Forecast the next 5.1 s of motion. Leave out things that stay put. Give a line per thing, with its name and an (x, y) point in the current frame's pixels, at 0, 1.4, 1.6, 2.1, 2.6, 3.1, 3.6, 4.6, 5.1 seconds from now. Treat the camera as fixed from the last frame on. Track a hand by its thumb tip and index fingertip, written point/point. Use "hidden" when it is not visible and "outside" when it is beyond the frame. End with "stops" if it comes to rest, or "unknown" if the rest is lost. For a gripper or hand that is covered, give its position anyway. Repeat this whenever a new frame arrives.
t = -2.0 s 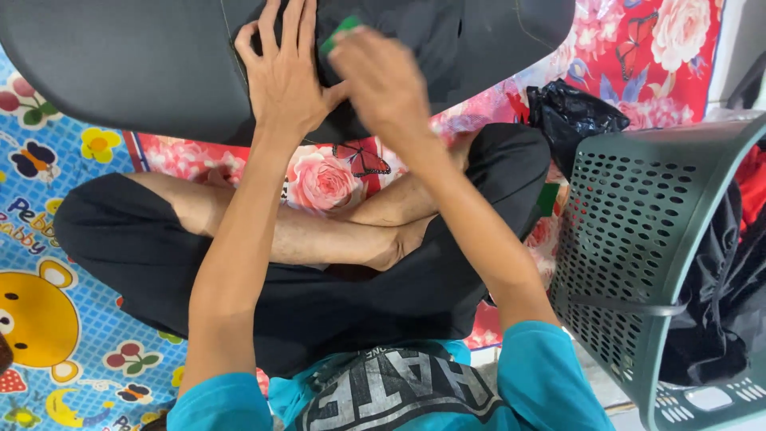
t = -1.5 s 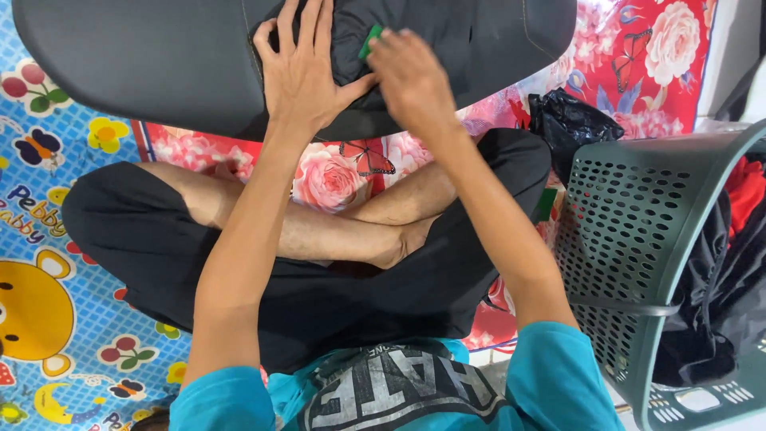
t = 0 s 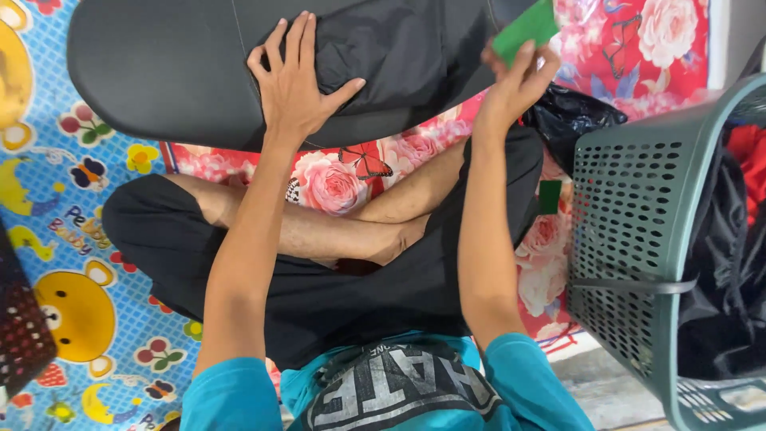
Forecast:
black folded cloth: (373, 54) (376, 20) (379, 28) (372, 30) (374, 27) (370, 37) (392, 36) (387, 47) (391, 45)
green scouring pad: (524, 31) (539, 56) (525, 53) (493, 53) (425, 4) (454, 9) (506, 28) outside hidden
left hand: (364, 80)/(310, 17) (354, 103)/(355, 74) (344, 77)/(345, 63) (356, 89)/(308, 8) (361, 85)/(313, 5) (355, 93)/(306, 12) (418, 64)/outside (424, 80)/(379, 10) (427, 82)/(381, 8)
right hand: (527, 50)/(533, 45) (504, 70)/(508, 62) (504, 68)/(507, 74) (515, 64)/(527, 55) (431, 23)/(448, 16) (434, 29)/(441, 32) (443, 53)/(452, 38) (426, 41)/(415, 22) (448, 17)/(450, 24)

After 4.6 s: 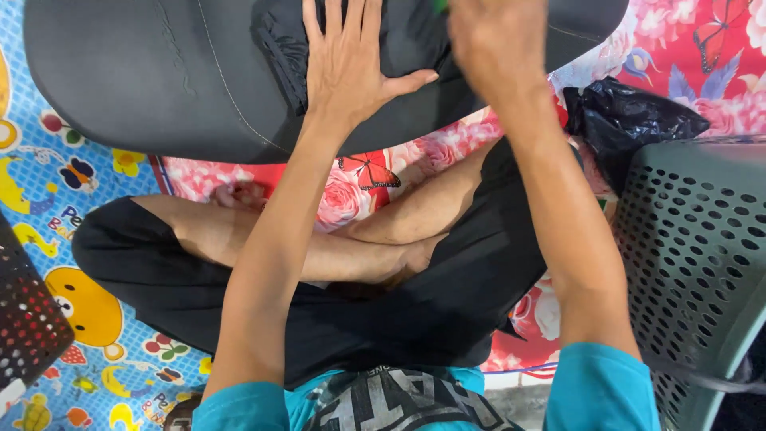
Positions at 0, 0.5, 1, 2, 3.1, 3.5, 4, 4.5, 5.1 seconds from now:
black folded cloth: (389, 34) (395, 30) (396, 32) (391, 34) (385, 35) (373, 49) (344, 67) (352, 57) (359, 64)
green scouring pad: (440, 6) hidden hidden hidden hidden (488, 137) (482, 215) (482, 215) (467, 132)
left hand: (440, 74)/outside (444, 76)/outside (443, 75)/outside (444, 76)/outside (441, 80)/outside (354, 61)/(329, 25) (285, 48)/(255, 69) (299, 42)/(275, 68) (320, 82)/(254, 51)
right hand: (441, 25)/(425, 1) outside unknown

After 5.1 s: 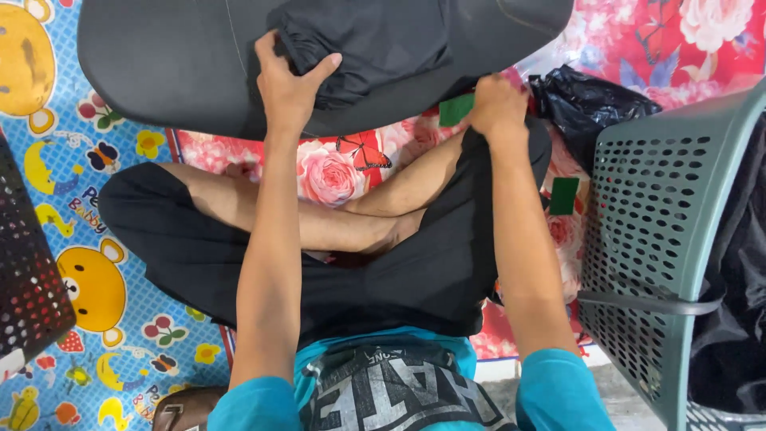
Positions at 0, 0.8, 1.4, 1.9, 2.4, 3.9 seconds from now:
black folded cloth: (365, 42) (374, 37) (372, 35) (372, 35) (378, 28) (388, 34)
green scouring pad: (457, 110) (446, 93) (451, 135) (445, 122) (452, 114) (452, 114)
left hand: (332, 62)/(278, 34) (408, 77)/outside (404, 86)/outside (336, 16)/outside outside (420, 4)/outside
right hand: (470, 120)/(485, 100) (456, 109)/(470, 93) (473, 141)/(463, 135) (457, 132)/(462, 107) outside outside

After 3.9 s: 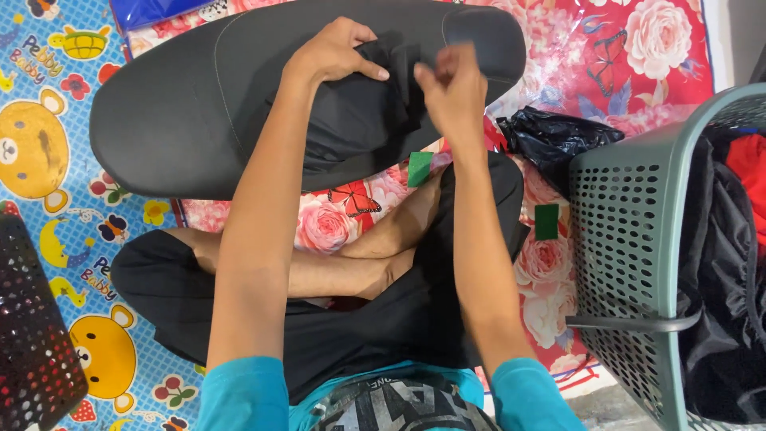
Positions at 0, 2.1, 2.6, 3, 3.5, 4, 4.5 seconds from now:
black folded cloth: (353, 105) (357, 100) (363, 99) (345, 96) (350, 151) (338, 151) (344, 168)
left hand: (376, 79)/(372, 40) (319, 35)/(302, 37) unknown
right hand: (422, 73)/(442, 61) (381, 101)/(400, 81) (381, 114)/(412, 75) (384, 93)/(410, 81) (388, 117)/(407, 84) (457, 164)/(371, 145) (397, 170)/(403, 144)

